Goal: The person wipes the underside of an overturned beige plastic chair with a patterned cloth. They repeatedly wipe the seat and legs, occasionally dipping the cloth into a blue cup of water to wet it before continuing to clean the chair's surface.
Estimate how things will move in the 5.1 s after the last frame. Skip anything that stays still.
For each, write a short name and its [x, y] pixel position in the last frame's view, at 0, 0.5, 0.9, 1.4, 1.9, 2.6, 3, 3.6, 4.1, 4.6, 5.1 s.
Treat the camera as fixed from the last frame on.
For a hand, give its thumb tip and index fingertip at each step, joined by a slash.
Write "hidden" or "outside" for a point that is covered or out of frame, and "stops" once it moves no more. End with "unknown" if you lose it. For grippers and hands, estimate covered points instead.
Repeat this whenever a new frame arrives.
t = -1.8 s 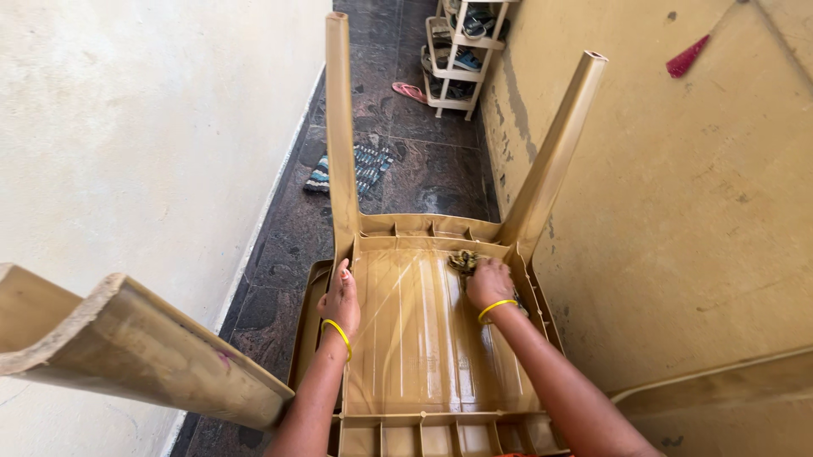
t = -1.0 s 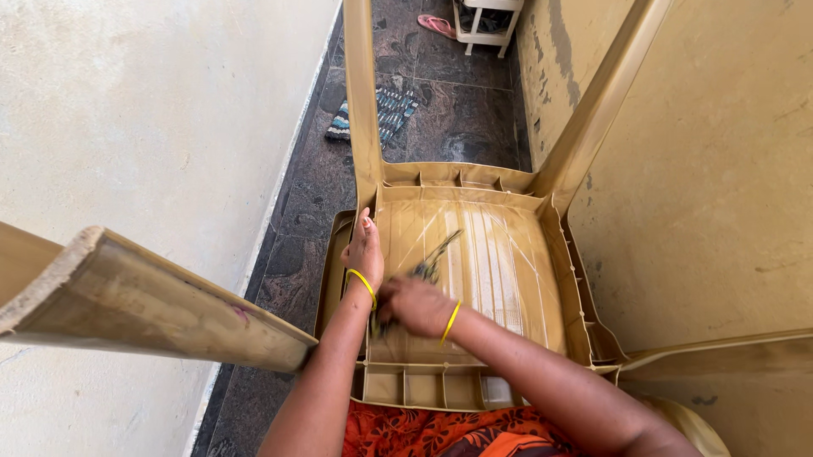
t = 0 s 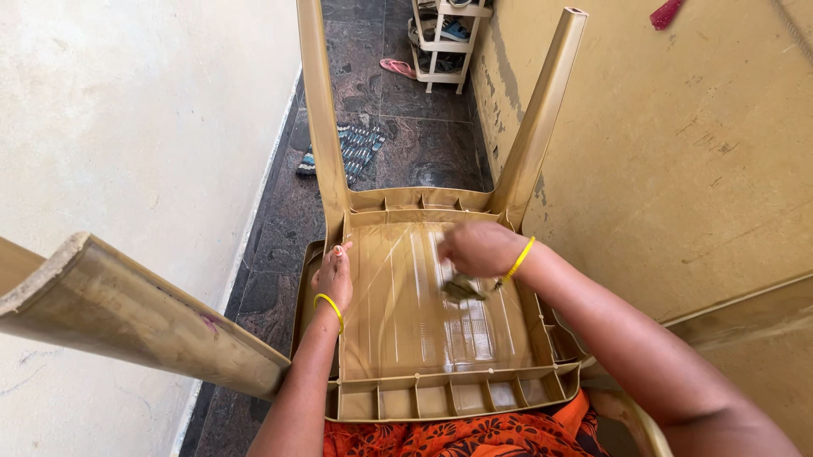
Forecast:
yellow and black patterned cloth: [462, 287] [370, 232] [429, 214] [494, 255] [512, 354] [370, 240] [360, 248] [369, 238] [325, 228] [320, 230] [332, 273]
left hand: [339, 248]/[348, 244] [338, 246]/[348, 242] [343, 243]/[353, 243] [344, 247]/[356, 249] [348, 244]/[343, 231] [366, 272]/[356, 253] [373, 274]/[369, 266] [342, 232]/[338, 227] [326, 234]/[322, 237] [319, 224]/[319, 228] [309, 249]/[301, 240]
right hand: [471, 266]/[460, 268] [368, 271]/[352, 257] [441, 241]/[424, 223] [507, 264]/[496, 262] [494, 363]/[481, 363] [436, 248]/[430, 239] [440, 264]/[432, 263] [444, 265]/[438, 260] stops

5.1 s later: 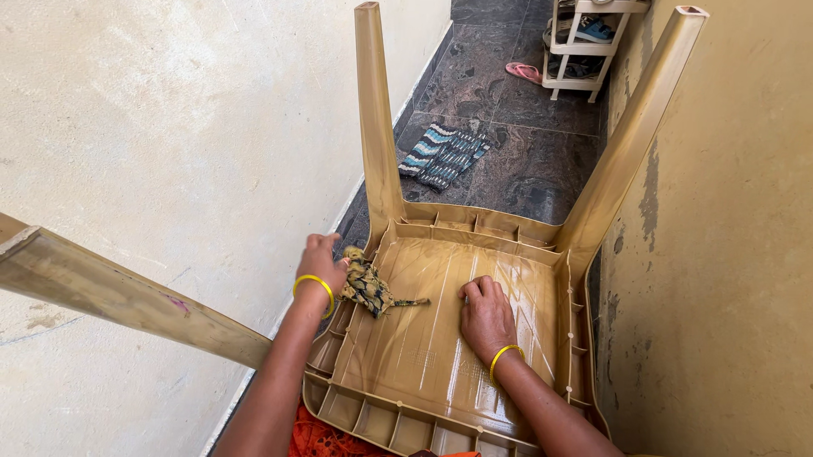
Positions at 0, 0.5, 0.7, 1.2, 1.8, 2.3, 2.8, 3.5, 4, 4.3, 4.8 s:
yellow and black patterned cloth: [365, 283] [374, 268] [366, 271] [357, 313] [350, 316] [414, 240] [395, 252] [436, 287] [449, 263] [457, 259] [471, 211]
left hand: [347, 256]/[343, 245] [379, 262]/[372, 274] [367, 276]/[367, 277] [353, 302]/[353, 298] [344, 299]/[344, 302] [404, 249]/[401, 226] [393, 280]/[394, 280] [389, 288]/[388, 272] [416, 305]/[414, 274] stops
right hand: [469, 307]/[464, 296] [472, 306]/[467, 295] [473, 305]/[467, 294] [471, 307]/[466, 297] [472, 307]/[466, 298] [472, 308]/[466, 298] [474, 306]/[469, 296] [484, 293]/[479, 282] [487, 284]/[487, 272] [483, 263]/[492, 251] [485, 194]/[487, 193]

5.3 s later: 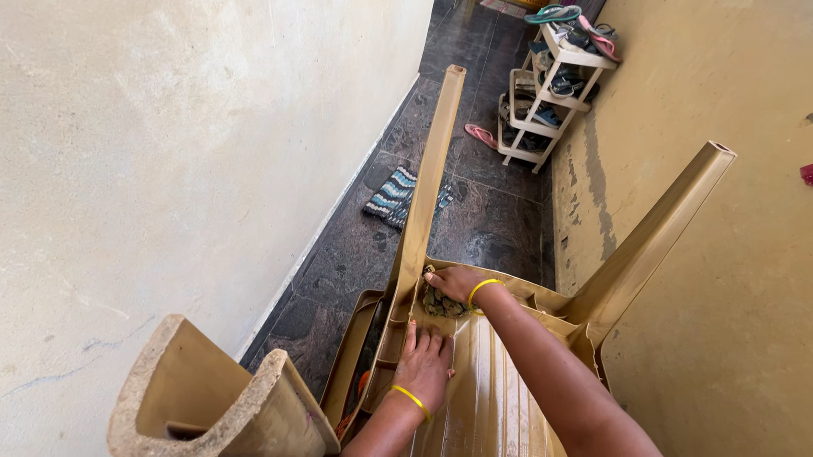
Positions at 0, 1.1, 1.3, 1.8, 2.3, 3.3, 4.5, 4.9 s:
yellow and black patterned cloth: [442, 300] [481, 322] [551, 343] [546, 362] [540, 386] outside [580, 360] [579, 362]
left hand: [451, 375]/[445, 337] [454, 347]/[446, 314] [450, 342]/[443, 313] [444, 337]/[435, 314] [446, 339]/[437, 317] [450, 348]/[441, 323] [497, 434]/[509, 396] [497, 438]/[509, 399]
right hand: [426, 278]/[431, 279] [488, 342]/[488, 320] [551, 359]/[553, 344] outside [555, 401]/[556, 380] outside [599, 377]/[604, 338] [584, 361]/[593, 381]

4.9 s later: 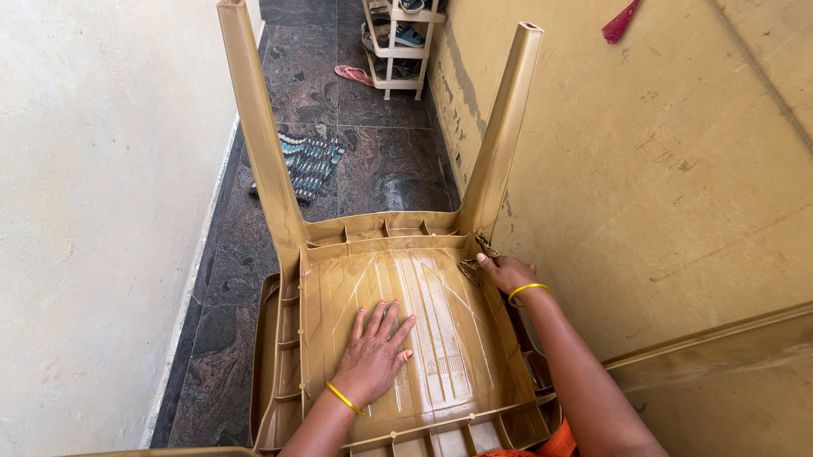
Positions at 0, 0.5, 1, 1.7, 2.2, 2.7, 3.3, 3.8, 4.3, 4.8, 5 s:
yellow and black patterned cloth: [479, 260] [531, 262] [492, 281] [512, 320] [542, 361] [525, 363] [461, 369] [464, 268] [488, 388] [326, 420] [398, 359]
left hand: [411, 354]/[414, 317] [410, 355]/[414, 318] [409, 355]/[414, 318] [409, 357]/[416, 320] [409, 356]/[415, 319] [408, 359]/[416, 321] [389, 343]/[390, 304] [376, 336]/[375, 303] [365, 319]/[359, 290] [326, 284]/[323, 265] [317, 281]/[319, 266]
right hand: [481, 257]/[496, 272] [536, 262]/[536, 269] [514, 298]/[505, 287] [539, 358]/[524, 326] [564, 359]/[545, 343] [547, 389]/[550, 388] [515, 341]/[510, 326] [457, 288]/[461, 265] [508, 384]/[508, 379] [334, 421]/[331, 409] [414, 355]/[402, 347]

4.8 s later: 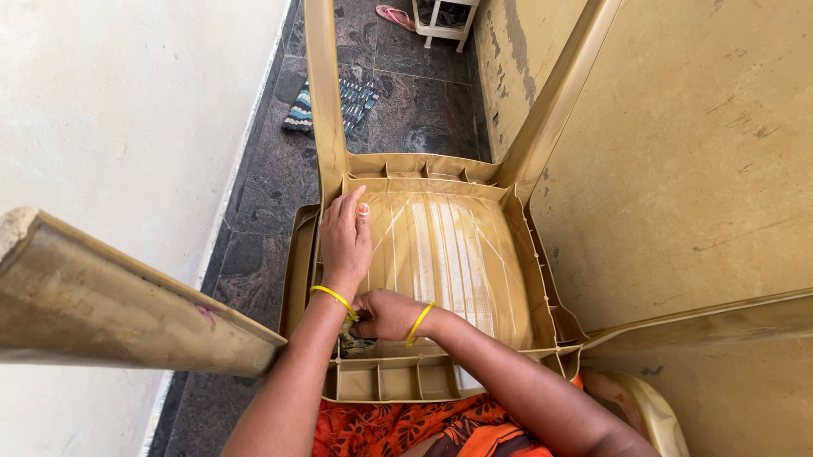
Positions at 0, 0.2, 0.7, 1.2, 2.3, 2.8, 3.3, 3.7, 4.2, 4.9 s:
yellow and black patterned cloth: [354, 333] [427, 286] [462, 246] [500, 279] hidden [425, 318] [473, 248] [415, 243] [509, 202] [466, 184]
left hand: [365, 205]/[363, 187] [358, 201]/[359, 188] [362, 205]/[362, 192] [366, 208]/[365, 194] [359, 206]/[360, 190] [361, 208]/[358, 191] [372, 214]/[368, 196] [380, 223]/[377, 202] [437, 268]/[437, 236] [438, 278]/[444, 254]
right hand: [362, 335]/[359, 325] [442, 286]/[432, 277] [458, 268]/[452, 250] [509, 272]/[497, 271] [366, 305]/[353, 296] [471, 332]/[466, 340] [496, 220]/[483, 217] [454, 278]/[431, 258] [542, 193]/[532, 182] [480, 182]/[477, 182]

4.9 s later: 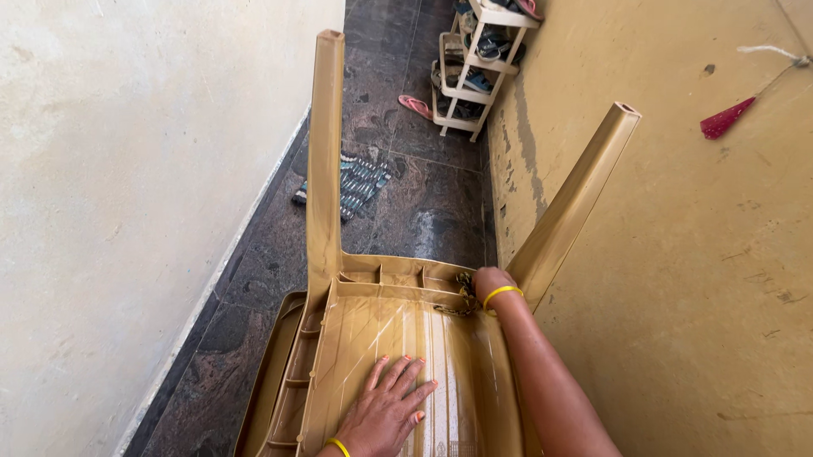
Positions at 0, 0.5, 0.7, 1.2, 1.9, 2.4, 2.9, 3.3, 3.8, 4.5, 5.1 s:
yellow and black patterned cloth: [466, 291] [456, 281] [440, 293] [482, 280] [492, 308] [473, 256] [400, 278] [399, 275] [491, 333] [533, 291] [601, 124]
right hand: [481, 290]/[478, 288] [464, 260]/[456, 255] [443, 280]/[426, 275] [503, 256]/[491, 261] [483, 298]/[495, 291] [490, 251]/[479, 247] [414, 280]/[396, 272] [417, 271]/[419, 265] [518, 304]/[515, 291] [525, 310]/[518, 298] [594, 140]/[591, 138]

